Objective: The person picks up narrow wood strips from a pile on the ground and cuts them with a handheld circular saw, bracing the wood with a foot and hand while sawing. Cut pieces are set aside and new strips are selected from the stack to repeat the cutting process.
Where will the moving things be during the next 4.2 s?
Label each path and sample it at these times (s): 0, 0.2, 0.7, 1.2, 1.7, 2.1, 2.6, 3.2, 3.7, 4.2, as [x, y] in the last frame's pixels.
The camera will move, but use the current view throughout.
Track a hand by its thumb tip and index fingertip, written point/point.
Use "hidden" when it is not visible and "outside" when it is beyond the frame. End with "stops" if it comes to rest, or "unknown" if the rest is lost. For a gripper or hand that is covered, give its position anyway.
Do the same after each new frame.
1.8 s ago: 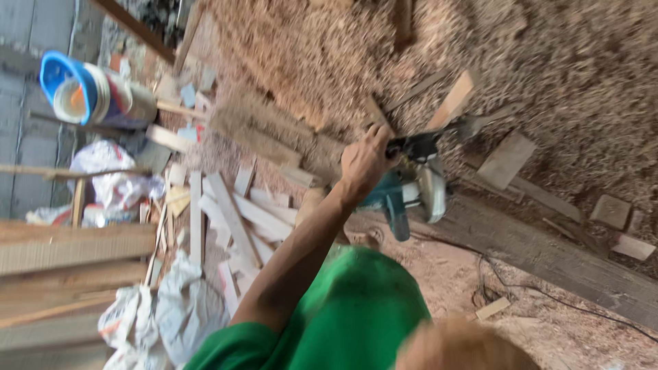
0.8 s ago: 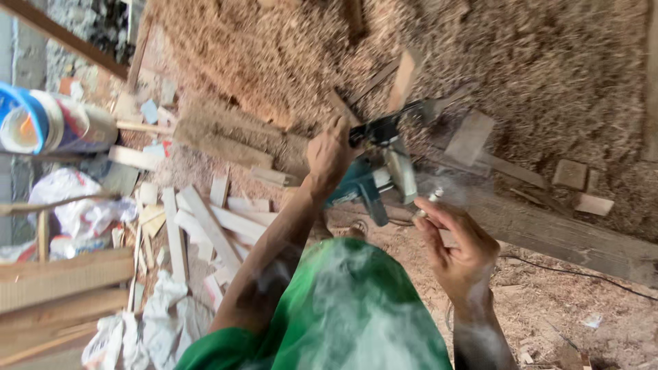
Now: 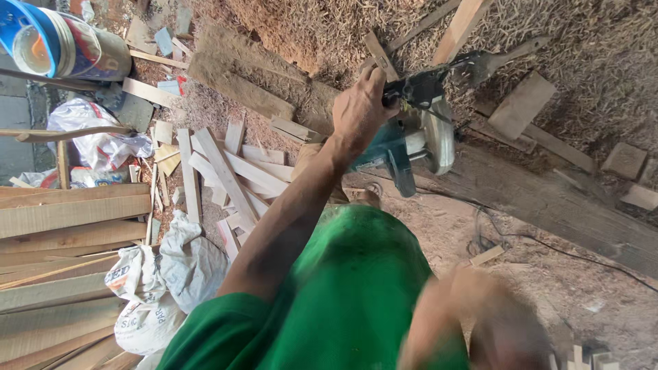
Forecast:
teal circular saw: [409, 136] [403, 129] [406, 150] [362, 194] [330, 181] [320, 179] [298, 179] [281, 175] [265, 166] [213, 147]
left hand: [398, 102]/[381, 80] [393, 102]/[377, 75] [370, 120]/[354, 119] [311, 165]/[311, 169] [282, 163]/[281, 170] [270, 164]/[273, 169] [245, 164]/[246, 168] [231, 159]/[232, 162] [218, 151]/[221, 153] [163, 134]/[169, 136]
right hand: [448, 341]/[448, 288] [419, 206]/[433, 173] [416, 212]/[421, 195] [361, 233]/[366, 209] [320, 222]/[319, 196] [315, 224]/[311, 196] [294, 224]/[287, 200] [276, 216]/[270, 198] [257, 202]/[253, 186] [191, 174]/[193, 162]

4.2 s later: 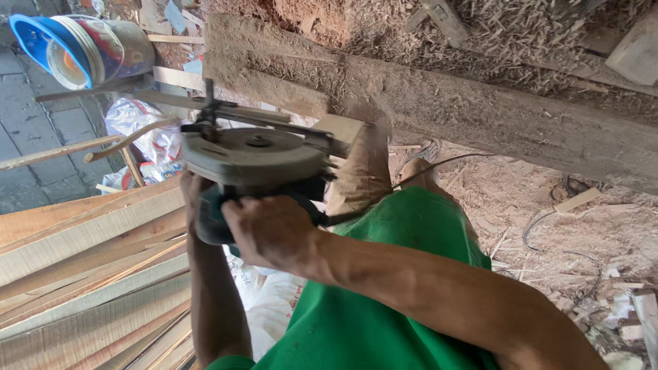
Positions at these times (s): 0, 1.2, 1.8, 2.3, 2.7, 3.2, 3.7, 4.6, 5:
teal circular saw: [257, 173] [583, 284] [557, 275] [548, 277] [528, 246] [390, 215] [387, 208] [358, 215] [354, 215]
pale wood plank with slotted end: [339, 132] [362, 184] [351, 173] [342, 136] [334, 135] hidden hidden [333, 130] [333, 130]
left hand: [203, 160]/[210, 157] [383, 248]/[354, 208] [344, 210]/[354, 193] [330, 147]/[338, 137] [316, 148]/[315, 118] [325, 184]/[321, 181] [316, 185]/[317, 181] [290, 191]/[293, 191] [289, 190]/[291, 183]
right hand: [242, 235]/[241, 221] [569, 323]/[589, 312] [544, 310]/[558, 304] [532, 315]/[552, 307] [510, 303]/[525, 283] [395, 295]/[385, 253] [383, 296]/[374, 255] [363, 298]/[352, 272] [361, 296]/[347, 268]

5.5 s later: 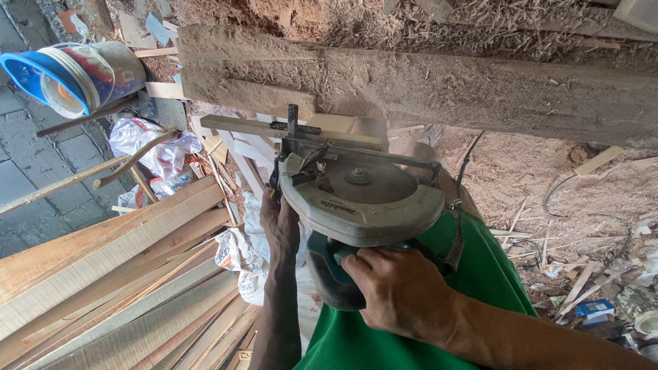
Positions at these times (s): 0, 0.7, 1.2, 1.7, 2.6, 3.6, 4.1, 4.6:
teal circular saw: [356, 210] [345, 208] [341, 207] [334, 206] [324, 205] [246, 184] [265, 251] [532, 258]
left hand: [285, 191]/[290, 190] [277, 190]/[282, 189] [272, 188]/[277, 188] [267, 188]/[271, 184] [259, 184]/[262, 179] [198, 185]/[203, 178] [206, 253]/[210, 247] [288, 133]/[336, 121]
right hand: [367, 297]/[351, 264] [355, 296]/[337, 261] [348, 294]/[330, 259] [340, 291]/[323, 256] [324, 286]/[309, 256] [237, 256]/[230, 240] [297, 341]/[283, 325] [520, 306]/[547, 285]

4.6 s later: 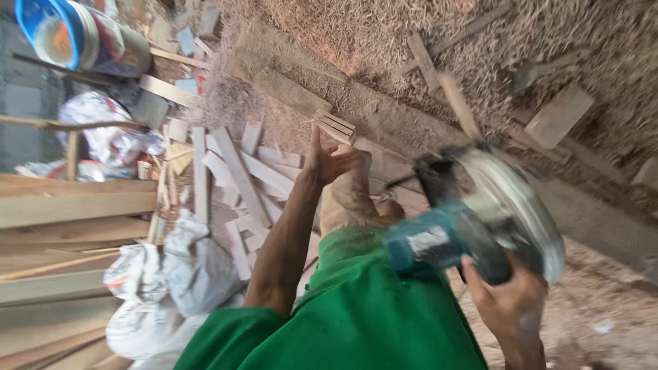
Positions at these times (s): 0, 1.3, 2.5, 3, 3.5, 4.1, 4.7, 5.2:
teal circular saw: [478, 221] [509, 243] [498, 208] [490, 177] [505, 125] [506, 126] [509, 135] [502, 151]
cigarette: hidden hidden hidden hidden [391, 189] [442, 172] [562, 154] hidden
pale wood plank with slotted end: [334, 127] [248, 173] [249, 163] stops
left hand: [314, 118]/[342, 135] [272, 229]/[250, 210] outside/[152, 330] [285, 149]/[276, 134] [389, 203]/[384, 192] [471, 195]/[459, 177] [622, 243]/[589, 161] unknown
right hand: [467, 260]/[485, 245] [511, 268]/[514, 250] [487, 244]/[484, 225] [494, 200]/[510, 197] [517, 146]/[523, 130] [521, 150]/[519, 139] [520, 155]/[527, 145] [514, 174]/[518, 159]

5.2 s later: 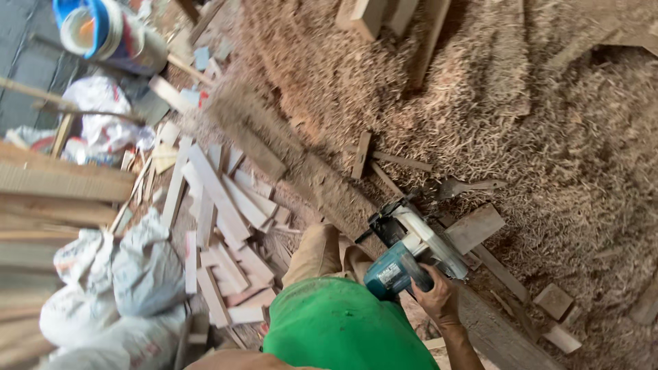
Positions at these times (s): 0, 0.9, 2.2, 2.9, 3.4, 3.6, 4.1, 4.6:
teal circular saw: [409, 255] [402, 265] [397, 271] [402, 265] [409, 258] [413, 254] [416, 246] [419, 252]
pale wood plank: [511, 53] [511, 53] [504, 67] [466, 92] [348, 102] [322, 142] [202, 236] [243, 257]
right hand: [413, 279]/[420, 266] [404, 293]/[416, 280] [395, 300]/[407, 285] [404, 293]/[415, 280] [412, 273]/[424, 264] [416, 270]/[430, 262] [421, 262]/[438, 257] [424, 270]/[442, 265]

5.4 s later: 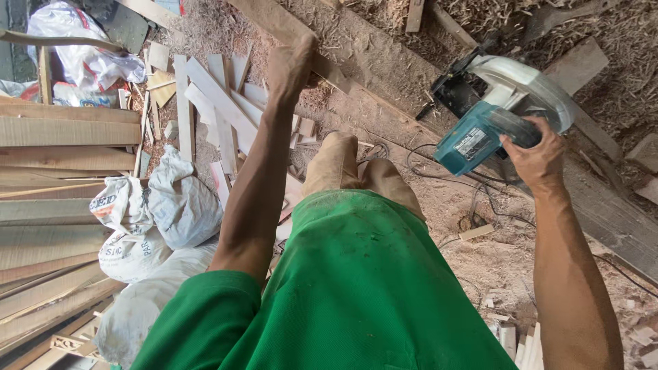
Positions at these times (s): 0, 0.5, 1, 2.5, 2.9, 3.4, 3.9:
teal circular saw: [499, 113] [497, 111] [492, 117] [351, 131] [346, 127] [339, 124] [329, 132]
pale wood plank: [324, 70] [321, 65] [325, 60] [317, 33] stops
left hand: [311, 34]/[317, 57] [296, 20]/[292, 35] [321, 41]/[327, 48] [302, 102]/[291, 106] [294, 100]/[285, 105] [286, 100]/[278, 101] [274, 105]/[267, 106]
right hand: [502, 134]/[518, 124] [500, 140]/[507, 129] [487, 152]/[497, 144] [348, 177]/[351, 151] [344, 178]/[345, 151] [332, 176]/[334, 149] [319, 187]/[320, 151]

